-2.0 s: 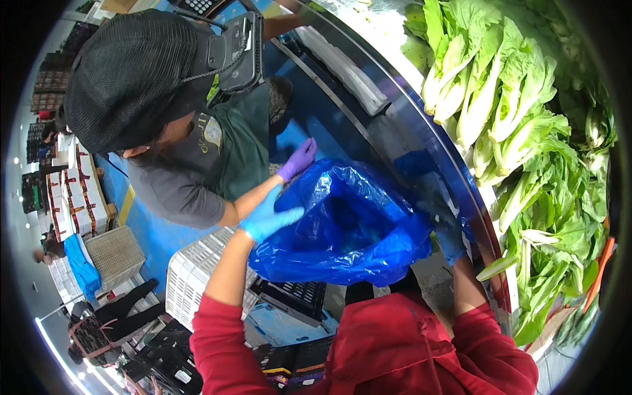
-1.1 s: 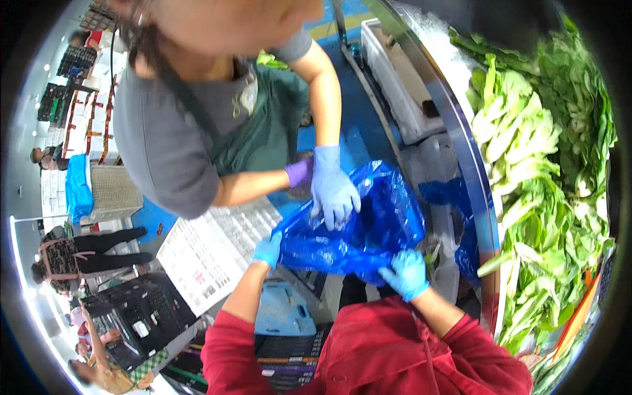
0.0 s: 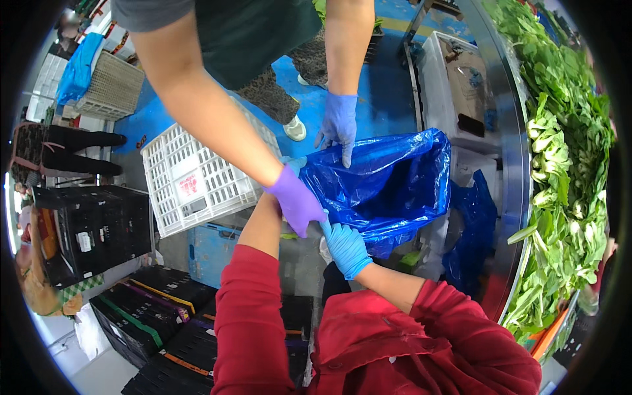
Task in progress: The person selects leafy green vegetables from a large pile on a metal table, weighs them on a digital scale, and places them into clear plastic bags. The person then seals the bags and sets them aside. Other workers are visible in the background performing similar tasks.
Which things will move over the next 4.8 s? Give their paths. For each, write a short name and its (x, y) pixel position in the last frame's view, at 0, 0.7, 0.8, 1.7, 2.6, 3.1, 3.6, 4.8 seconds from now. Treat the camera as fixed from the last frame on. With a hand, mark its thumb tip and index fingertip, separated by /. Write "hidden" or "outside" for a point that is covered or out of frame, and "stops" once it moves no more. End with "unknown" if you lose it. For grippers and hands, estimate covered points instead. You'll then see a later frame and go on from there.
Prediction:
bin with blue plastic liner: (377, 193) (375, 191) (374, 188) (387, 195) (390, 198) (373, 214) (362, 207) (382, 197)
left hand: (302, 168)/(296, 158) (307, 190)/(298, 178) (308, 193)/(298, 181) (312, 182)/(311, 177) (306, 185)/(309, 181) (321, 212)/(310, 207) (358, 236)/(331, 220) (222, 203)/(233, 201)
right hand: (332, 236)/(324, 214) (343, 243)/(338, 234) (343, 243)/(342, 236) (361, 264)/(364, 230) (354, 269)/(346, 259) (347, 285)/(341, 269) (376, 290)/(374, 282) (413, 303)/(411, 297)

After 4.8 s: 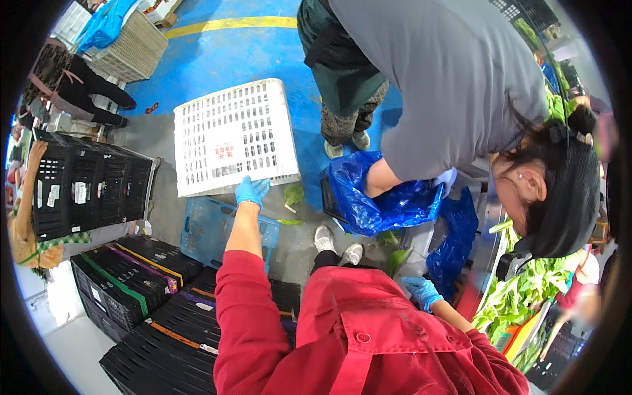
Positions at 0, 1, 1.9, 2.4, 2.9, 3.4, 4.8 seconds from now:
white plastic crate: (235, 138) (260, 157) (265, 144) (245, 150) (247, 151) (272, 156) (292, 157)
left hand: (245, 173)/(253, 174) (239, 181)/(250, 177) (232, 163)/(232, 153) (164, 158)/(172, 147) (180, 166)/(184, 149) (240, 163)/(245, 153) (256, 162)/(260, 153)
right hand: (405, 286)/(403, 282) (459, 297)/(470, 284) (478, 296)/(493, 279) (480, 293)/(491, 282) (481, 242)/(500, 218) (521, 127)/(530, 108) (506, 198)/(504, 187)

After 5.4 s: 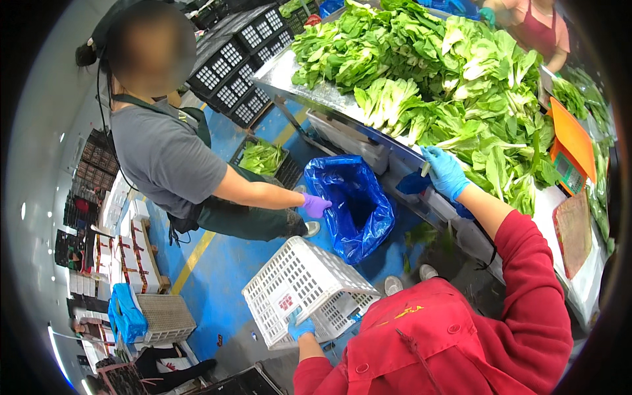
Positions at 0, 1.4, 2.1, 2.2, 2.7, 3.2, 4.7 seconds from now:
white plastic crate: (304, 293) (291, 281) (291, 296) (291, 295) (284, 288) (288, 271) (286, 75)
left hand: (292, 317)/(289, 309) (293, 309)/(286, 299) (313, 314)/(306, 307) (314, 312)/(308, 304) (297, 299)/(301, 291) (274, 287)/(276, 282) (385, 274)/(389, 275)
right hand: (435, 169)/(423, 149) (329, 182)/(324, 176) (300, 128)/(294, 108) (303, 128)/(297, 111) (427, 191)/(410, 177) (478, 197)/(462, 180) (471, 198)/(464, 174)

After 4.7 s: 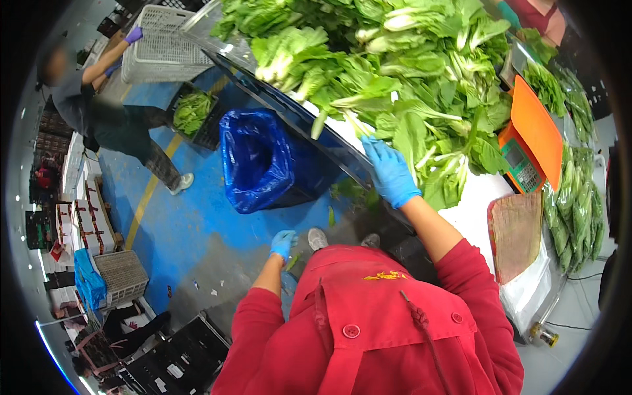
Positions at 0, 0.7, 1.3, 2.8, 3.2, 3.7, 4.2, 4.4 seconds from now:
bunch of bok choy: hidden hidden hidden hidden hidden (468, 123) (453, 138) (423, 161)
left hand: (293, 232)/(297, 233) (318, 231)/(322, 230) (442, 202)/(442, 200) (421, 194)/(416, 153) (409, 176)/(399, 136) (416, 193)/(419, 150) (452, 181)/(450, 173) (460, 189)/(459, 177)
right hand: (376, 166)/(368, 139) (366, 167)/(360, 142) (487, 127)/(458, 105) (451, 175)/(446, 159) (450, 140)/(457, 118) (486, 155)/(491, 141) (481, 171)/(469, 160) (467, 178)/(446, 178)

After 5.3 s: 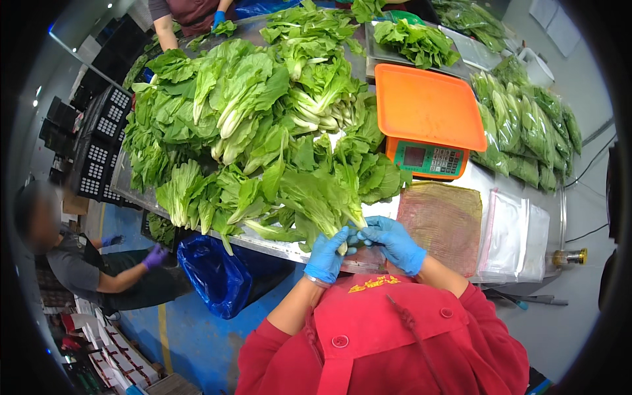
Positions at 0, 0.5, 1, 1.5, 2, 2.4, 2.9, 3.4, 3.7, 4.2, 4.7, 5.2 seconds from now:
bunch of bok choy: (321, 205) (309, 217) (253, 249) (200, 271) (250, 220) (266, 218) (250, 212) (261, 208) (264, 208) (255, 208) (252, 206) (258, 205)
left hand: (344, 229)/(347, 225) (348, 241)/(357, 222) (286, 240)/(298, 226) (227, 250)/(221, 244) (298, 222)/(292, 217) (307, 218)/(308, 212) (277, 214)/(277, 203) (282, 216)/(289, 199) (299, 210)/(297, 193) (292, 208)/(293, 200) (277, 209)/(280, 198) (291, 215)/(296, 202)
right hand: (366, 230)/(360, 224) (352, 245)/(348, 239) (364, 201)/(341, 208) (270, 197)/(254, 192) (290, 180)/(270, 153) (316, 218)/(314, 214) (327, 203)/(329, 203) (323, 114)/(329, 122) (323, 179)/(323, 171) (323, 194)/(322, 189) (326, 120)/(322, 106) (325, 108)/(325, 99)

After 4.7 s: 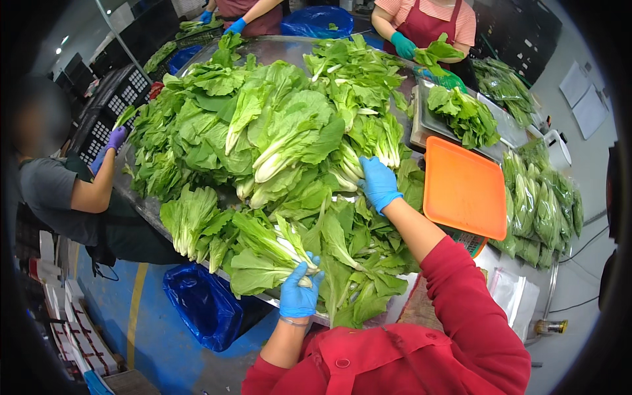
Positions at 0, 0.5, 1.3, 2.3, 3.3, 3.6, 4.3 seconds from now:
bunch of bok choy: (272, 257) (282, 259) (307, 253) (278, 257) (283, 259) (305, 256) (277, 265)
left hand: (299, 265)/(303, 253) (316, 277)/(321, 263) (338, 278)/(341, 272) (307, 265)/(311, 257) (323, 274)/(320, 257) (344, 282)/(342, 276) (319, 289)/(324, 274)
right hand: (362, 177)/(361, 162) (363, 164)/(365, 154) (357, 275)/(361, 251) (356, 286)/(355, 270) (372, 249)/(367, 239) (358, 281)/(358, 259) (341, 292)/(339, 279)

